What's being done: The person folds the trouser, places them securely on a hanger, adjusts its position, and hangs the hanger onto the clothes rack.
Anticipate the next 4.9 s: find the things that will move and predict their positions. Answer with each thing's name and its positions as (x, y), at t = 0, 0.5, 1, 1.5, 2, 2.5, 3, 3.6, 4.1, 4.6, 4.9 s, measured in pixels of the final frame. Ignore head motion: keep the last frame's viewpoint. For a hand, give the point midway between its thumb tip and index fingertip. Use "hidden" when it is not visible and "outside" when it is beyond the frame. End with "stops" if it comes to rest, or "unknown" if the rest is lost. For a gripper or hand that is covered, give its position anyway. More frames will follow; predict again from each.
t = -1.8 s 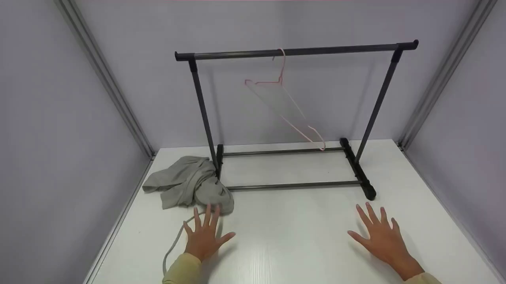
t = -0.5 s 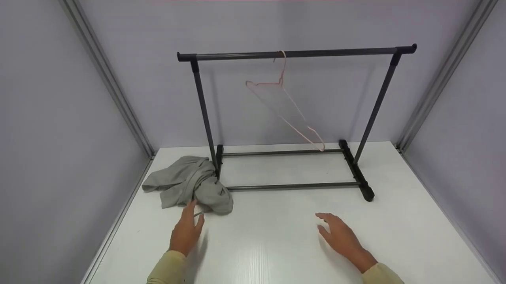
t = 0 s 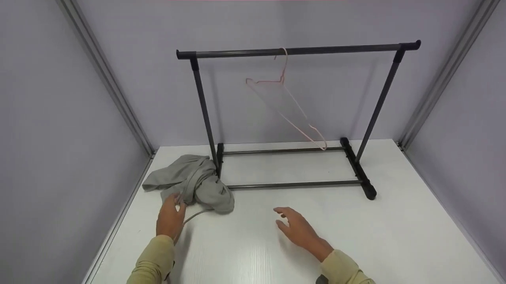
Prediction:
gray drawstring trousers: (192, 181) (192, 181) (191, 180) (190, 180) (189, 180) (212, 195) (214, 198) (207, 197) (210, 199) (240, 204) (240, 206)
left hand: (180, 199) (181, 189) (209, 201) (213, 202) (214, 183) (210, 177) (194, 185) (241, 177) (249, 169) (236, 196) (225, 194)
right hand: (275, 216) (236, 212) (227, 211) (227, 205) (222, 190) (231, 169) (262, 169) (247, 182) (248, 189) (269, 175) (279, 170)

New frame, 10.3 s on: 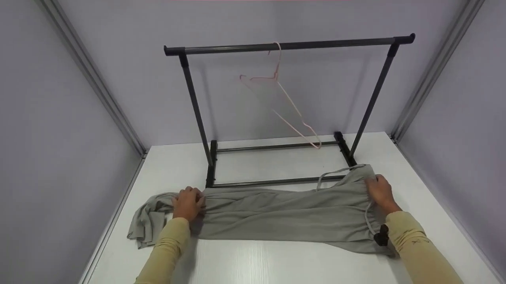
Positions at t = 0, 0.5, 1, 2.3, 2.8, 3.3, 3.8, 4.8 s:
gray drawstring trousers: (267, 215) (266, 216) (268, 216) (270, 214) (269, 213) (271, 212) (271, 201) (271, 201)
left hand: (201, 198) (212, 199) (212, 192) (218, 191) (205, 185) (202, 179) (191, 174) (200, 184)

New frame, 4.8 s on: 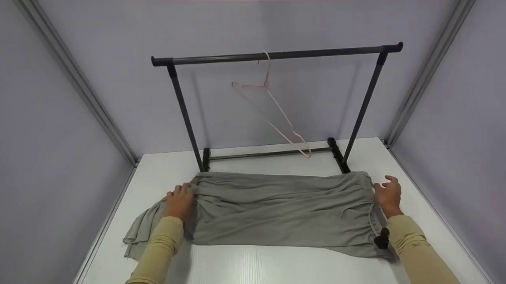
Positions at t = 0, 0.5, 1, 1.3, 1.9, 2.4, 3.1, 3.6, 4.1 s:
gray drawstring trousers: (263, 210) (262, 210) (261, 217) (264, 218) (265, 217) (264, 217) (264, 217) (263, 218) (268, 220)
left hand: (191, 193) (192, 215) (189, 231) (172, 218) (183, 203) (194, 190) (181, 202) (175, 208) (191, 221)
right hand: (382, 179) (346, 204) (357, 215) (368, 214) (367, 214) (368, 214) (370, 211) stops

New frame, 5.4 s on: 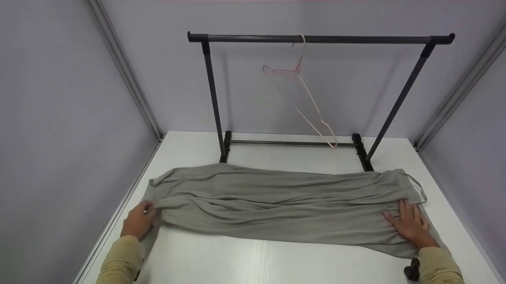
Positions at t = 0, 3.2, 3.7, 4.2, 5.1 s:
left hand: (154, 208) (210, 219) (212, 209) (200, 219) (205, 199)
right hand: (394, 207) (425, 221) (357, 204) stops

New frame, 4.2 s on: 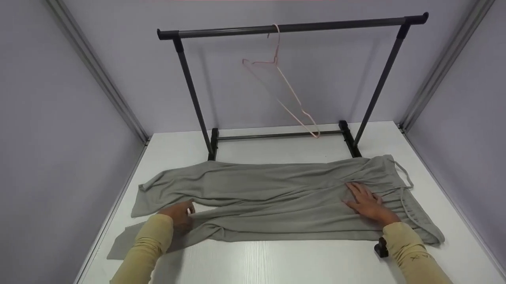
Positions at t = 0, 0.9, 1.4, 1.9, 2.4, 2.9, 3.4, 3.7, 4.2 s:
left hand: (190, 220) (194, 199) (166, 207) (141, 204) (183, 197) (186, 193) (190, 190) (201, 217) (190, 234)
right hand: (345, 192) (346, 192) (345, 192) (347, 193) (348, 194) (355, 196) stops

